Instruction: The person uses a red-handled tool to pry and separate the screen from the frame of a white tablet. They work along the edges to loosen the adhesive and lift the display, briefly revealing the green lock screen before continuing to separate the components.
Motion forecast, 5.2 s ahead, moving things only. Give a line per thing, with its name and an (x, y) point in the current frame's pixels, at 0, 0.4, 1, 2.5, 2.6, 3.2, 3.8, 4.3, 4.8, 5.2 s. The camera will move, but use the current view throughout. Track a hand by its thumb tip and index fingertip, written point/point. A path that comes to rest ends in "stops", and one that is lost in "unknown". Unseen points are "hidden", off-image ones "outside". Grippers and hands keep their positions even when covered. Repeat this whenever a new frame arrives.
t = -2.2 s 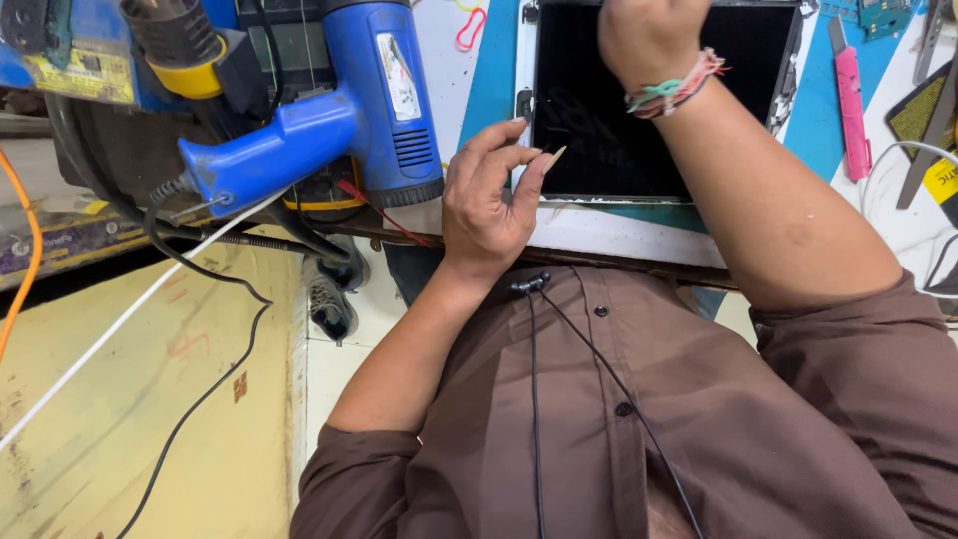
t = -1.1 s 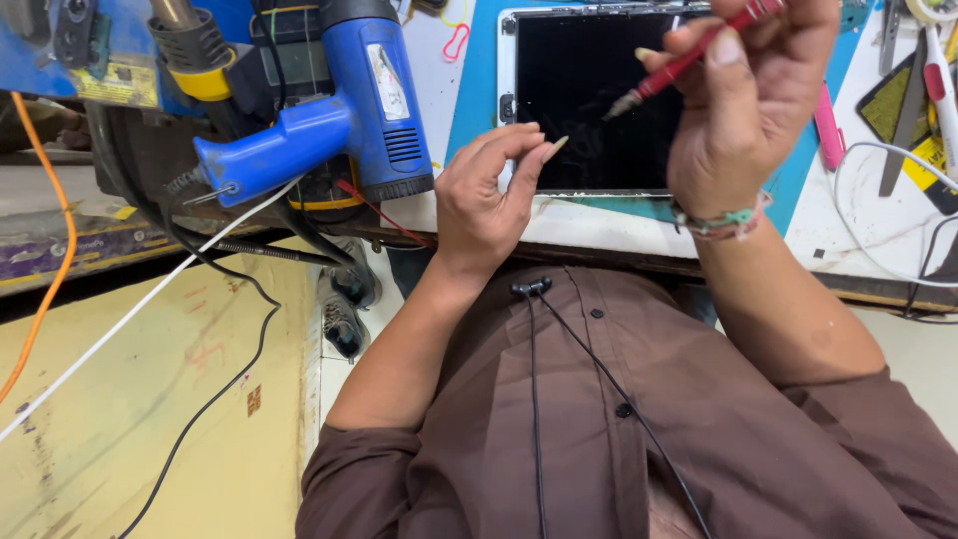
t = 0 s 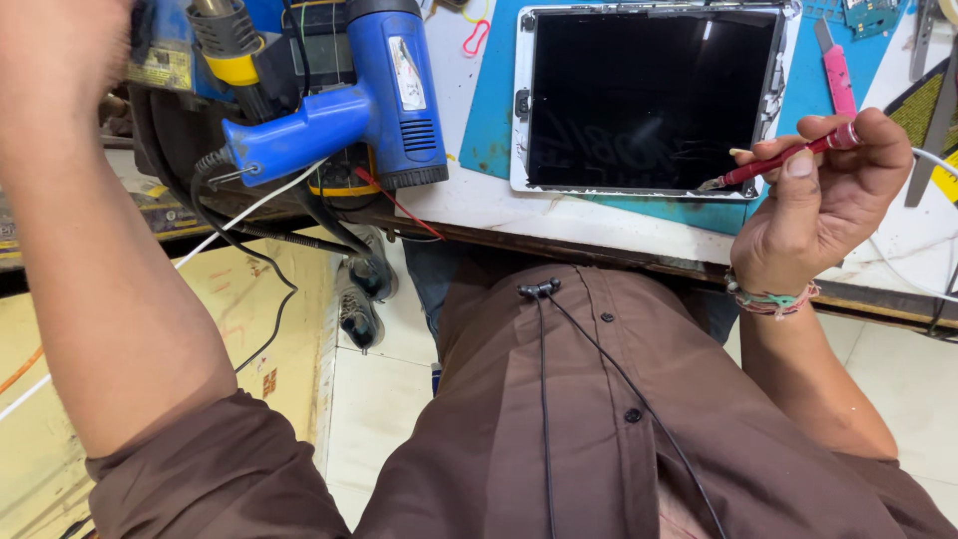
red-handled precision screwdriver: (781, 159) (739, 143) (829, 148) (796, 181) (801, 177) (808, 176) (811, 175) (805, 181) stops
right hand: (799, 150)/(857, 124) (752, 139)/(816, 105) (846, 145)/(930, 117) (806, 182)/(831, 170) (817, 182)/(838, 163) (813, 178)/(844, 155) (830, 183)/(849, 160) (826, 192)/(843, 171) (816, 185)/(847, 158) (811, 190)/(846, 160)

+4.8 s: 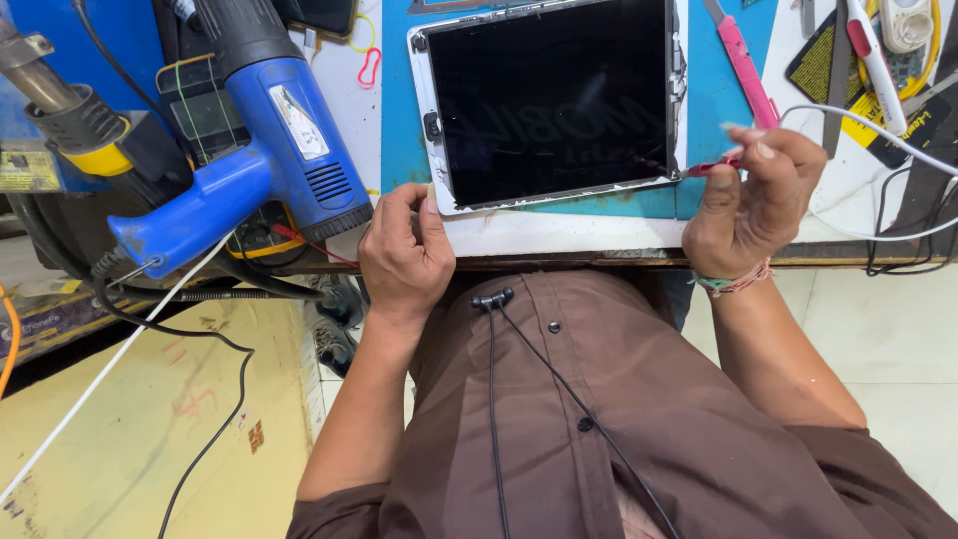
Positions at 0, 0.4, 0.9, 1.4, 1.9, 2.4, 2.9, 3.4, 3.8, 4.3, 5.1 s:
red-handled precision screwdriver: (723, 160) (719, 161) (772, 165) (716, 174) (715, 174) (716, 173) (654, 172) (605, 194) (655, 201) (632, 196) (619, 196)
left hand: (430, 195)/(425, 191) (452, 199)/(440, 190) (578, 218)/(571, 197) (599, 220)/(595, 202) outside outside (287, 217)/(281, 205) (421, 196)/(443, 191) (436, 196)/(455, 186) (438, 182)/(453, 183) (445, 179)/(454, 187)
right hand: (734, 165)/(756, 136) (732, 169)/(755, 139) (802, 167)/(851, 145) (750, 172)/(805, 142) (747, 168)/(795, 143) (743, 171)/(791, 145) (677, 161)/(714, 122) (566, 196)/(571, 165) (611, 193)/(620, 171) (597, 191)/(606, 170) (578, 194)/(594, 186)

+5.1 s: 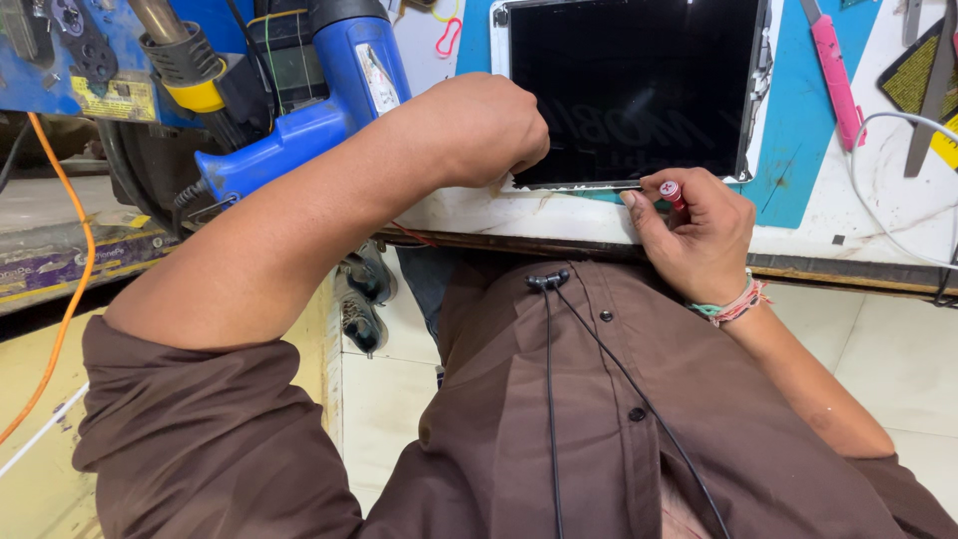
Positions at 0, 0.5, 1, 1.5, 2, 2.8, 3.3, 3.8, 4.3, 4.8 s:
red-handled precision screwdriver: (674, 198) (672, 197) (674, 197) (671, 197) (669, 197) (671, 196) (640, 201) (608, 175) (624, 208) (603, 193)
white tablet with black screen: (630, 91) (630, 91) (630, 91) (630, 91) (630, 91) (630, 91) (630, 91) (631, 93) (686, 92) (685, 89)
left hand: (499, 160)/(507, 169) (500, 160)/(506, 170) (504, 171)/(501, 167) (504, 174)/(513, 168) (501, 164)/(507, 170) (503, 173)/(503, 176) (502, 177)/(505, 153) (542, 244)/(490, 181) (578, 239)/(565, 174) (566, 212)/(556, 135)
right hand: (631, 190)/(649, 185) (629, 189)/(650, 189) (632, 186)/(653, 188) (632, 187)/(653, 189) (630, 188)/(650, 188) (633, 186)/(653, 187) (609, 196)/(615, 178) (577, 175)/(595, 173) (604, 208)/(605, 175) (578, 199)/(585, 176)

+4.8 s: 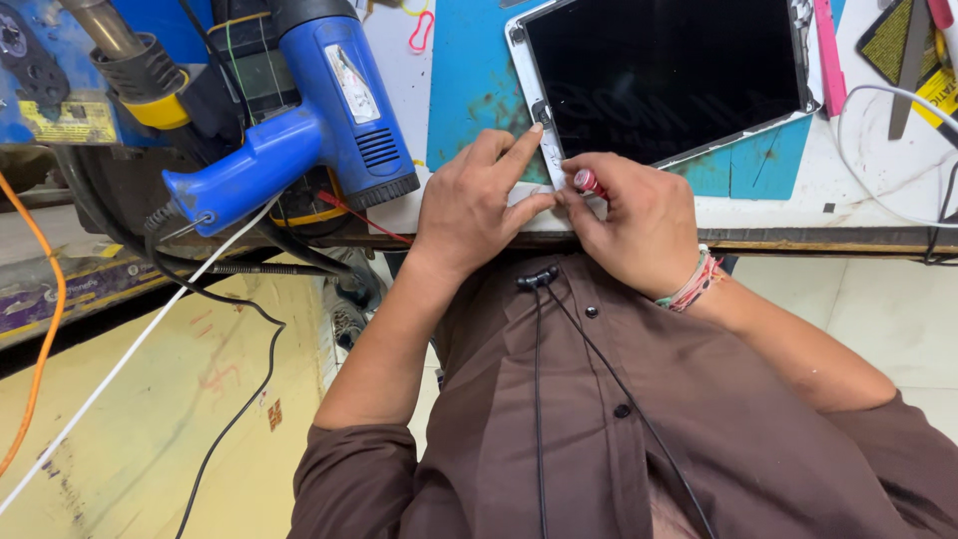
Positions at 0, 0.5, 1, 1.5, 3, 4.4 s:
red-handled precision screwdriver: (588, 181) (575, 175) (574, 192) (594, 254) (594, 204) (599, 198)
left hand: (552, 203)/(538, 125) (552, 209)/(536, 118) (553, 206)/(533, 113) (547, 219)/(528, 114) (543, 217)/(551, 167) (541, 211)/(551, 165)
right hand: (564, 189)/(569, 166) (558, 187)/(576, 170) (561, 198)/(576, 187) (574, 220)/(597, 231) (572, 210)/(581, 195) (579, 204)/(590, 195)

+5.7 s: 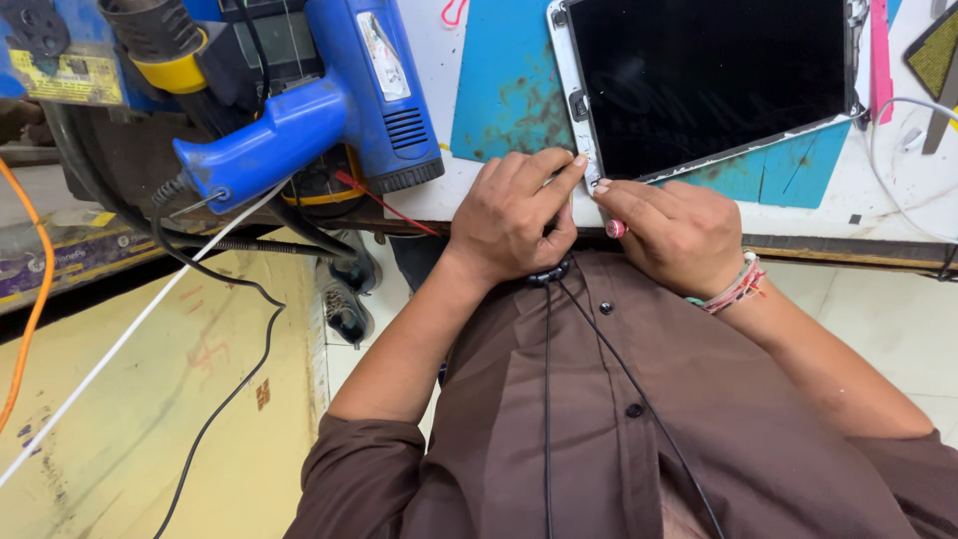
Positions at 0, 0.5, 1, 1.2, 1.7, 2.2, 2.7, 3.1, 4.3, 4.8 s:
red-handled precision screwdriver: (615, 225) (622, 196) (614, 229) (616, 237) (696, 268) (952, 201) (887, 178) (704, 187) (607, 193) (607, 186)
left hand: (565, 205)/(583, 158) (564, 204)/(584, 157) (567, 205)/(583, 157) (567, 204)/(583, 158) (566, 202)/(582, 157) (567, 203)/(583, 159) (587, 213)/(591, 184) (587, 203)/(583, 172) (578, 200)/(570, 160) (575, 199)/(571, 160)
right hand: (613, 211)/(603, 193) (612, 198)/(616, 188) (607, 209)/(625, 210) (602, 218)/(628, 218) (681, 238)/(692, 243) (941, 193)/(928, 180) (843, 171)/(844, 171) (699, 195)/(774, 162) (594, 204)/(624, 201) (612, 185)/(631, 178)

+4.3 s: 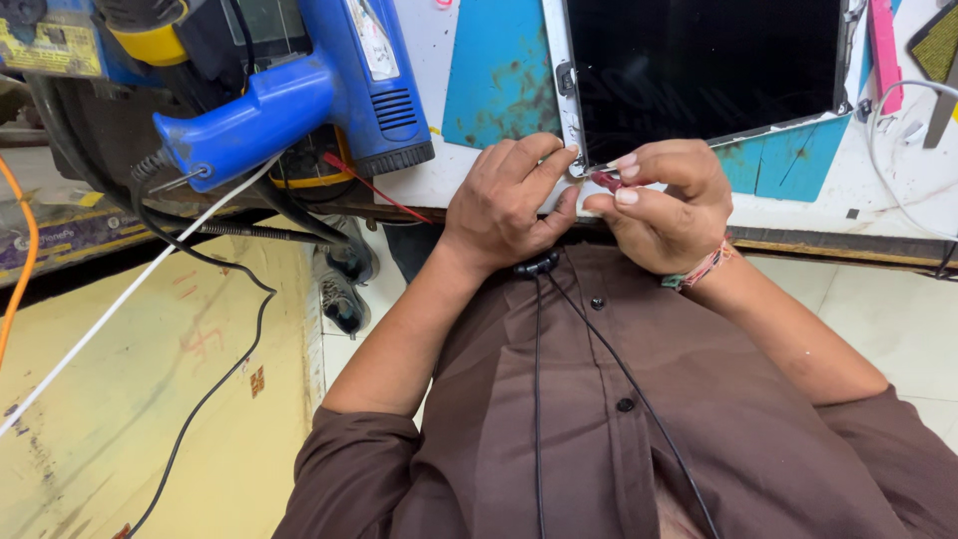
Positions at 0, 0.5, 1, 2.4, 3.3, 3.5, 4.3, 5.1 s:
right hand: (593, 192)/(623, 188) (611, 172)/(630, 163) (604, 176)/(619, 175) (632, 163)/(639, 139) (583, 193)/(609, 192) (603, 179)/(613, 183) (579, 184)/(593, 188) (594, 168)/(604, 158)

